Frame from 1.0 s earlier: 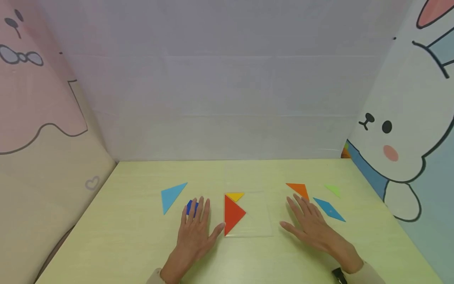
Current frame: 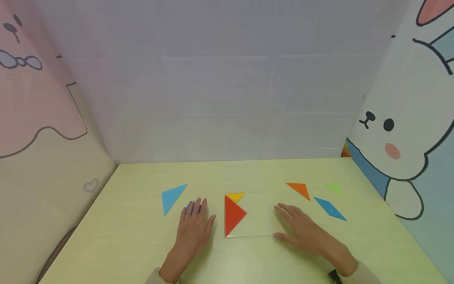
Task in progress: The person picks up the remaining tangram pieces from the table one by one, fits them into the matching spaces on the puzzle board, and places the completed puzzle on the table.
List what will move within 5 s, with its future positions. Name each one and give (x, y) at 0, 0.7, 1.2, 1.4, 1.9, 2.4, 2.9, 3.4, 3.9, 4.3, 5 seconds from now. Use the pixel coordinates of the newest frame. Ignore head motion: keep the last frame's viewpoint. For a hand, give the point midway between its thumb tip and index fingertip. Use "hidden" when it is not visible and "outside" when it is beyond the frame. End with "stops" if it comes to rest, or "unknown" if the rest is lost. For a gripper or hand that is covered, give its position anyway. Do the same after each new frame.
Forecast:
large light blue triangle: (171, 197) (171, 197) (171, 197) (171, 197) (171, 197) (171, 197) (171, 197) (171, 197) (171, 197) (179, 192) (178, 192)
left hand: (208, 208) (199, 202) (195, 200) (192, 198) (187, 194) (182, 193) (176, 194) (173, 196) stops
right hand: (273, 220) (265, 232) (267, 231) stops

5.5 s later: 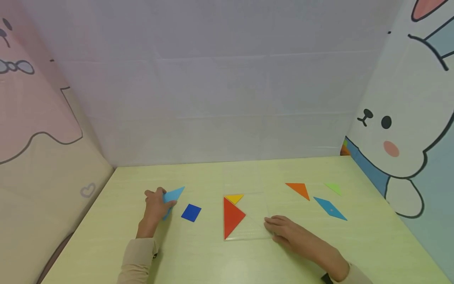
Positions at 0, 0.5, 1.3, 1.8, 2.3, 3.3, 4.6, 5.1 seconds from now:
large light blue triangle: (170, 199) (170, 200) (176, 199) (186, 198) (195, 199) (212, 209) (232, 219) (240, 224)
left hand: (168, 198) (166, 196) (172, 193) (181, 191) (192, 192) (212, 201) (234, 213) (242, 217)

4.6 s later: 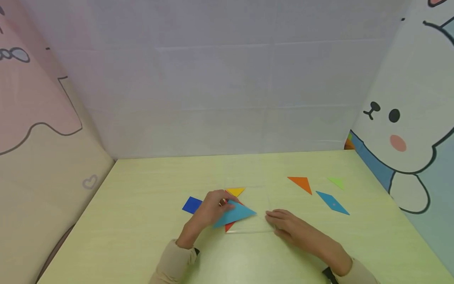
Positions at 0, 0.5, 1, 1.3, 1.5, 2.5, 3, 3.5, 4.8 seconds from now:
large light blue triangle: (233, 213) (241, 217) (245, 221) (247, 222) (248, 223) (250, 224) stops
left hand: (235, 206) (243, 210) (248, 213) (250, 214) (251, 214) (253, 215) (252, 216) (251, 217) (250, 220)

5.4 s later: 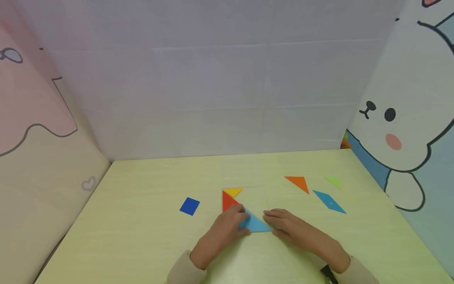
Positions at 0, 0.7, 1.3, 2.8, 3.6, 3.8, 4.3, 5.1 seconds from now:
right hand: (267, 225) (273, 223) (279, 218) (299, 203) (311, 200) (315, 199) (321, 199) (326, 199)

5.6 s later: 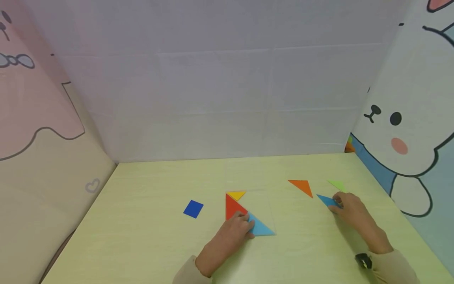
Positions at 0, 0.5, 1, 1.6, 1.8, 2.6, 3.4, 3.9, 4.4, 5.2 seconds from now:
blue parallelogram: (332, 204) (333, 205) (333, 204) (334, 205) (334, 206) (334, 207) (330, 208) (322, 208) (313, 208) (300, 208)
right hand: (332, 203) (332, 203) (332, 204) (334, 205) (333, 204) (331, 204) (325, 201) (318, 201) (311, 201) (298, 201)

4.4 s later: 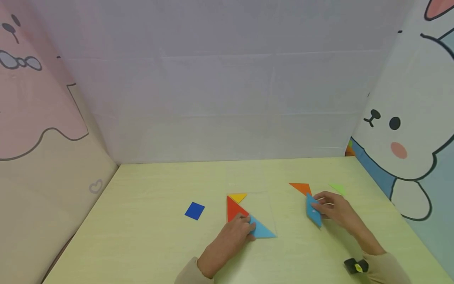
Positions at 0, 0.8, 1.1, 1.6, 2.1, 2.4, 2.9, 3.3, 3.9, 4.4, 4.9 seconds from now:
blue parallelogram: (314, 210) (301, 210) (295, 210) (288, 209) (280, 211) (275, 212) (271, 213) (269, 215) (269, 217) stops
right hand: (312, 203) (299, 204) (295, 205) (287, 205) (279, 205) (274, 206) (270, 208) (268, 209) (267, 212) stops

